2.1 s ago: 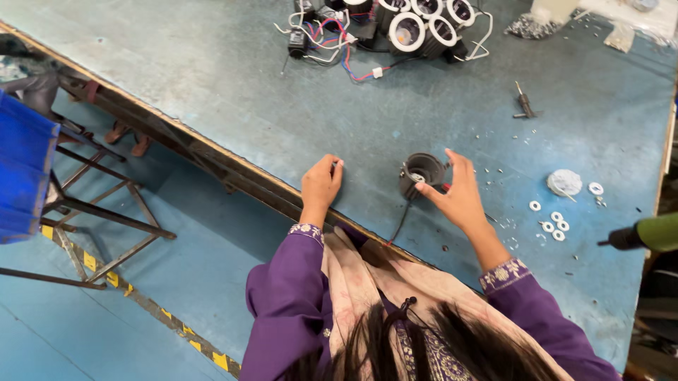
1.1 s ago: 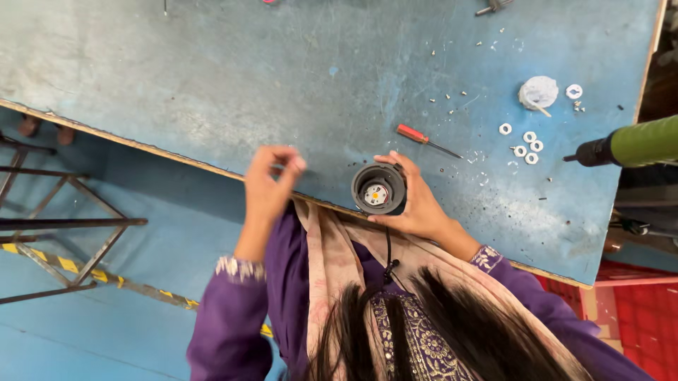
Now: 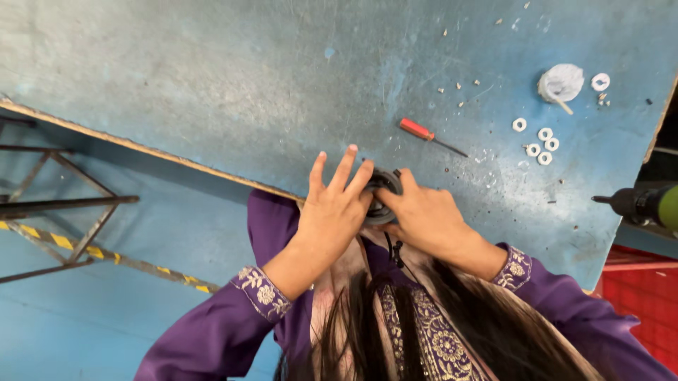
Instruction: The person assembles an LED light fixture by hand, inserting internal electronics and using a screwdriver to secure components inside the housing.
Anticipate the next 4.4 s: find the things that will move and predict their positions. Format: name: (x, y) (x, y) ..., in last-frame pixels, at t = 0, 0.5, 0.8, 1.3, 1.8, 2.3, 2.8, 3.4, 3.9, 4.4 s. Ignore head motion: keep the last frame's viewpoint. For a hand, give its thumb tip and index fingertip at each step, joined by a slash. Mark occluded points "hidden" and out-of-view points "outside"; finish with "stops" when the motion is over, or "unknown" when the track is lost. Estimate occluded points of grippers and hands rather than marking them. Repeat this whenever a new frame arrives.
left hand: (359, 204)/(360, 191) (362, 215)/(361, 197) (363, 224)/(363, 199) (356, 212)/(359, 200) (378, 214)/(362, 204) (366, 189)/(362, 180) (335, 130)/(330, 129) (331, 125)/(318, 116) (342, 154)/(328, 133) (368, 236)/(366, 223)
right hand: (384, 230)/(378, 192) (384, 227)/(378, 194) (382, 231)/(376, 196) (376, 231)/(380, 200) (382, 233)/(375, 192) (367, 232)/(379, 182) (374, 226)/(396, 183) (377, 221)/(395, 186) (379, 224)/(398, 186) (378, 233)/(379, 206)

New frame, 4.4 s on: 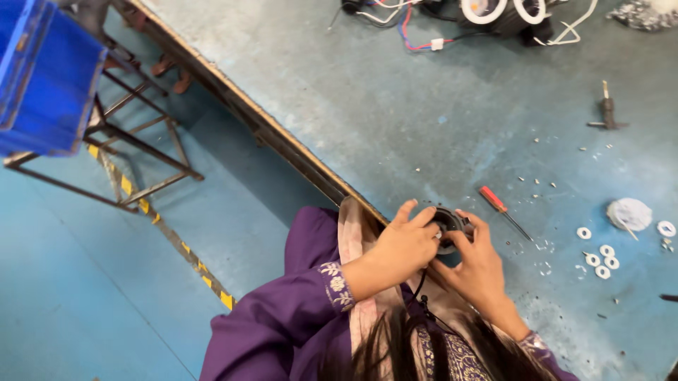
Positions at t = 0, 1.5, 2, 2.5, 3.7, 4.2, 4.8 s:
black round LED light housing: (446, 231) (435, 250) (434, 256) (431, 250) (461, 248) (466, 252) (471, 259)
green electric screwdriver: (671, 298) (671, 298) (671, 298) (671, 298) outside (653, 303) (628, 271)
left hand: (426, 256)/(429, 245) (410, 264)/(419, 258) (408, 262)/(418, 256) (407, 258)/(415, 253) (434, 265)/(449, 248) (444, 260)/(453, 255) (446, 267)/(457, 260)
right hand: (433, 259)/(445, 237) (436, 266)/(440, 249) (427, 271)/(451, 230) (426, 269)/(438, 228) outside outside (668, 339)/(601, 253)

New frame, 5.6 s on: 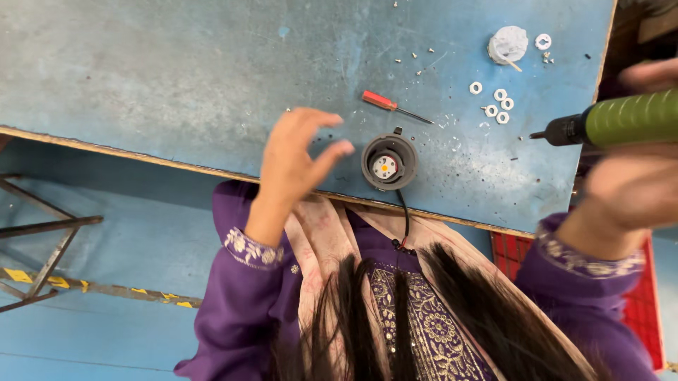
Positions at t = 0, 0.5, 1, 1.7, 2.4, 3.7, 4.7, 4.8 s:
green electric screwdriver: (625, 121) (619, 130) (603, 145) (512, 128) (489, 123) (555, 110) (484, 117) (483, 113)
left hand: (351, 147)/(336, 119) (385, 206)/(390, 180) (382, 191)/(390, 179) (387, 192)/(391, 182) (382, 194)/(387, 183) stops
right hand: (659, 169)/(658, 100) (642, 165)/outside (632, 193)/(642, 95) (529, 182)/(473, 102) (523, 164)/(441, 116) outside/(537, 86) (513, 167)/(443, 109) (510, 165)/(442, 105)

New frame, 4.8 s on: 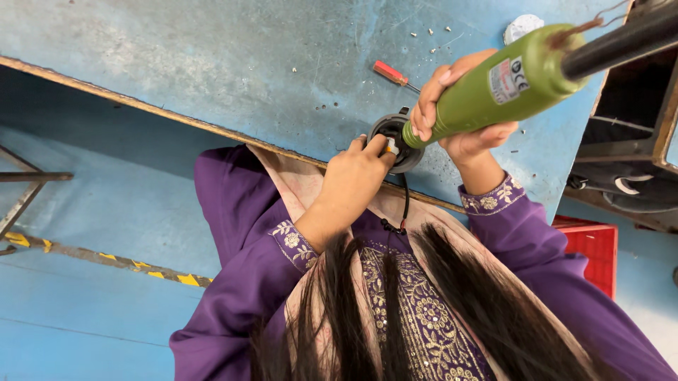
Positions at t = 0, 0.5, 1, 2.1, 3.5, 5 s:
black round LED light housing: (397, 143) (396, 142) (358, 85) (378, 97) (371, 166) (321, 120)
green electric screwdriver: (493, 91) (557, 97) (612, 67) (541, 107) stops
left hand: (378, 169)/(383, 163) (381, 165)/(386, 160) (335, 78)/(358, 77) (383, 130)/(379, 99) (355, 189)/(360, 175) (288, 153)/(299, 136)
right hand: (519, 137)/(454, 78) outside/(565, 33) (615, 99)/(585, 78) (510, 148)/(516, 133) (363, 196)/(388, 166) (389, 260)/(386, 245)

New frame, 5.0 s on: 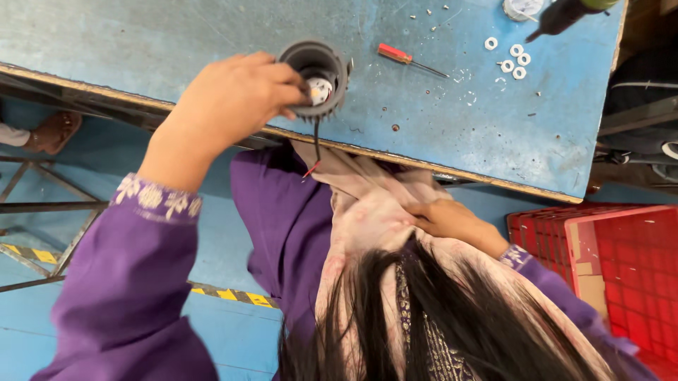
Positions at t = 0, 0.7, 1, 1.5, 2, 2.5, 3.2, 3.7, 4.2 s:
black round LED light housing: (314, 79) (362, 138) (368, 135) stops
small red-handled screwdriver: (409, 60) (409, 60) (400, 53) (393, 107) (373, 104) (373, 111) (380, 110) (377, 107) (380, 98)
left hand: (288, 114)/(296, 98) (343, 169)/(353, 143) (367, 169)/(358, 126) (373, 159)/(346, 114) (369, 157)/(344, 115) (368, 156)/(345, 116) (366, 162)/(352, 120) (363, 167)/(351, 129) (362, 164)/(351, 131)
right hand: (408, 224)/(404, 211) (428, 90)/(436, 60) (399, 61)/(400, 45) (402, 122)/(397, 101) (385, 119)/(384, 85) (383, 124)/(385, 106) (390, 122)/(401, 97) (376, 124)/(389, 88) (382, 114)/(398, 77)

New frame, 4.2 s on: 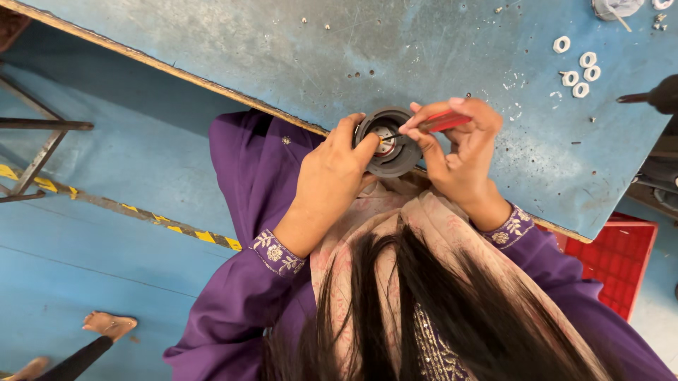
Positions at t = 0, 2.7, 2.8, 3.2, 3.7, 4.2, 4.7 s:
black round LED light housing: (389, 143) hidden hidden (423, 118) (416, 132) (407, 134) (408, 130)
small red-handled screwdriver: (426, 127) hidden hidden (464, 79) (448, 116) stops
left hand: (375, 174)/(372, 138) (466, 100)/(478, 57) (476, 117)/(489, 68) (400, 153)/(404, 105) (386, 156)/(395, 134) (383, 150)/(389, 138) (388, 142)/(392, 133)

